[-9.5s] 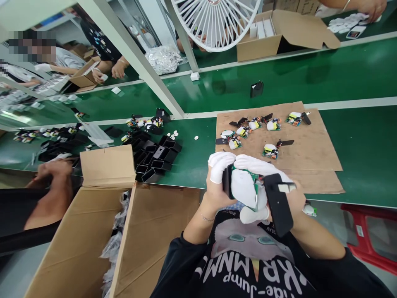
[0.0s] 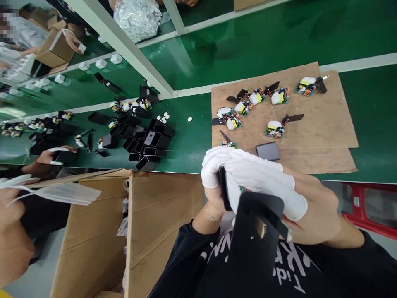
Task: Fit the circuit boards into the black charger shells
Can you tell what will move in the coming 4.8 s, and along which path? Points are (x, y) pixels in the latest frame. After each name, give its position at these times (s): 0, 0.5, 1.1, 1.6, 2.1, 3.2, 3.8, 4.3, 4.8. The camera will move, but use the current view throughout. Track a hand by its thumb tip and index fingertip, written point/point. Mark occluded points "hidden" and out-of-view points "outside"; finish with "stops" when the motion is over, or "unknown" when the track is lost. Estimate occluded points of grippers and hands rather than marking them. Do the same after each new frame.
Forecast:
black charger shell: hidden hidden (227, 167) (222, 157) (206, 167) (197, 158) (180, 155) (178, 153) (183, 152)
circuit board with black plug cover: (238, 190) (237, 189) (235, 170) (214, 157) (196, 167) (192, 154) (172, 154) (172, 150) (177, 148)
circuit board with black plug cover: hidden hidden (156, 64) (156, 64) (156, 64) (156, 64) (156, 64) (156, 64) (228, 58)
right hand: (240, 225)/(228, 192) (250, 214)/(228, 191) (230, 183)/(226, 136) (214, 170)/(216, 139) (212, 177)/(205, 153) (203, 165)/(189, 156) (259, 158)/(250, 148) (273, 110)/(260, 99) (229, 69)/(230, 62)

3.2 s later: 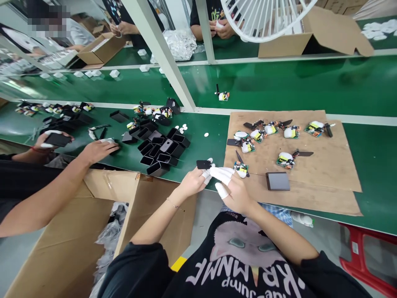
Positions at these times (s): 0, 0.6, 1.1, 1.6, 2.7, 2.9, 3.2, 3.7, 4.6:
black charger shell: (209, 174) (196, 169) (193, 166) (196, 165) (183, 163) (200, 164) (195, 167) (194, 169) (228, 183)
circuit board with black plug cover: (205, 169) (189, 166) (189, 162) (191, 160) (168, 163) (197, 157) (188, 162) (187, 164) (225, 164)
circuit board with black plug cover: (223, 96) (223, 96) (223, 96) (251, 93) (250, 115) stops
left hand: (208, 177)/(212, 170) (195, 172)/(199, 163) (194, 169)/(199, 159) (196, 167)/(198, 165) (188, 164)/(195, 154) (200, 166)/(204, 162) (198, 169)/(202, 164) (197, 171)/(201, 168) (211, 169)/(221, 162)
right hand: (221, 184)/(210, 172) (274, 187)/(269, 176) (291, 146)/(283, 135) (249, 100)/(251, 95) (281, 120)/(270, 119) (316, 143)/(301, 133) (338, 174)/(326, 160) (327, 188)/(315, 174) (240, 209)/(260, 164)

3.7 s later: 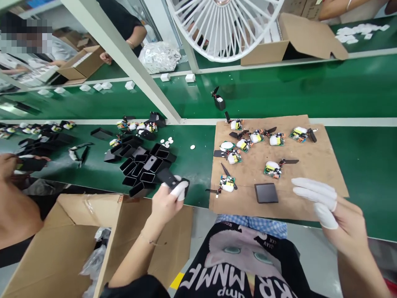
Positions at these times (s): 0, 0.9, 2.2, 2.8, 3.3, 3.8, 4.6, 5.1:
black charger shell: (181, 186) (208, 208) (237, 220) (232, 214) (228, 197) (222, 224) (226, 202) (262, 105)
circuit board with black plug cover: (172, 181) (205, 189) (239, 220) (232, 211) (216, 201) (221, 201) (226, 201) (263, 101)
left hand: (183, 189)/(189, 183) (190, 194)/(201, 185) (244, 223)/(232, 200) (242, 218)/(223, 192) (231, 211)/(209, 179) (217, 214)/(227, 196) (229, 212)/(213, 185) (199, 193)/(200, 181)
right hand: (311, 206)/(297, 193) (220, 239)/(237, 190) (261, 228)/(236, 194) (239, 217)/(221, 194) (237, 223)/(238, 180) (220, 241)/(226, 209) (227, 213)/(224, 182) (257, 106)/(261, 102)

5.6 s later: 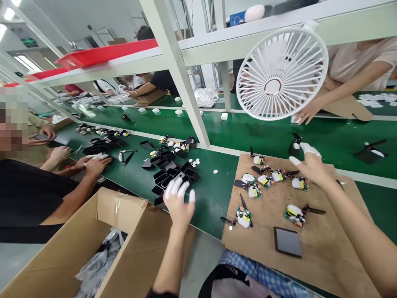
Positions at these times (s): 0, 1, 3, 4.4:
black charger shell: hidden (214, 209) (278, 272) (277, 259)
circuit board with black plug cover: (248, 180) (250, 172) outside outside
left hand: (195, 191)/(193, 183) (204, 208)/(209, 193) (292, 296)/(308, 252) outside/(293, 230)
right hand: (291, 156)/(298, 145) (244, 173)/(244, 170) outside outside

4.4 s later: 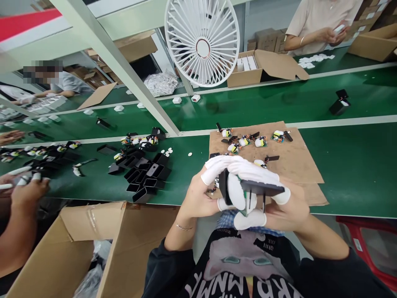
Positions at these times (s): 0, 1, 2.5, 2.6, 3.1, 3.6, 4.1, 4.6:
black charger shell: (225, 187) (227, 191) (210, 184) (207, 192) (209, 198) (213, 201) (212, 198) (208, 198)
circuit board with black plug cover: (239, 193) (245, 196) (205, 186) (206, 190) (210, 196) (214, 199) (213, 197) (208, 196)
left hand: (241, 207)/(233, 163) (241, 205)/(228, 163) (213, 197)/(199, 180) (213, 200)/(195, 184) (212, 202)/(201, 186) (217, 205)/(196, 186) (218, 204)/(193, 189) (216, 205)/(189, 189)
right hand: (233, 222)/(239, 171) (237, 228)/(234, 171) (210, 195)/(210, 171) (211, 192)/(206, 176) (219, 193)/(215, 196) (218, 192)/(221, 201) (212, 191)/(207, 182) (212, 199)/(201, 178)

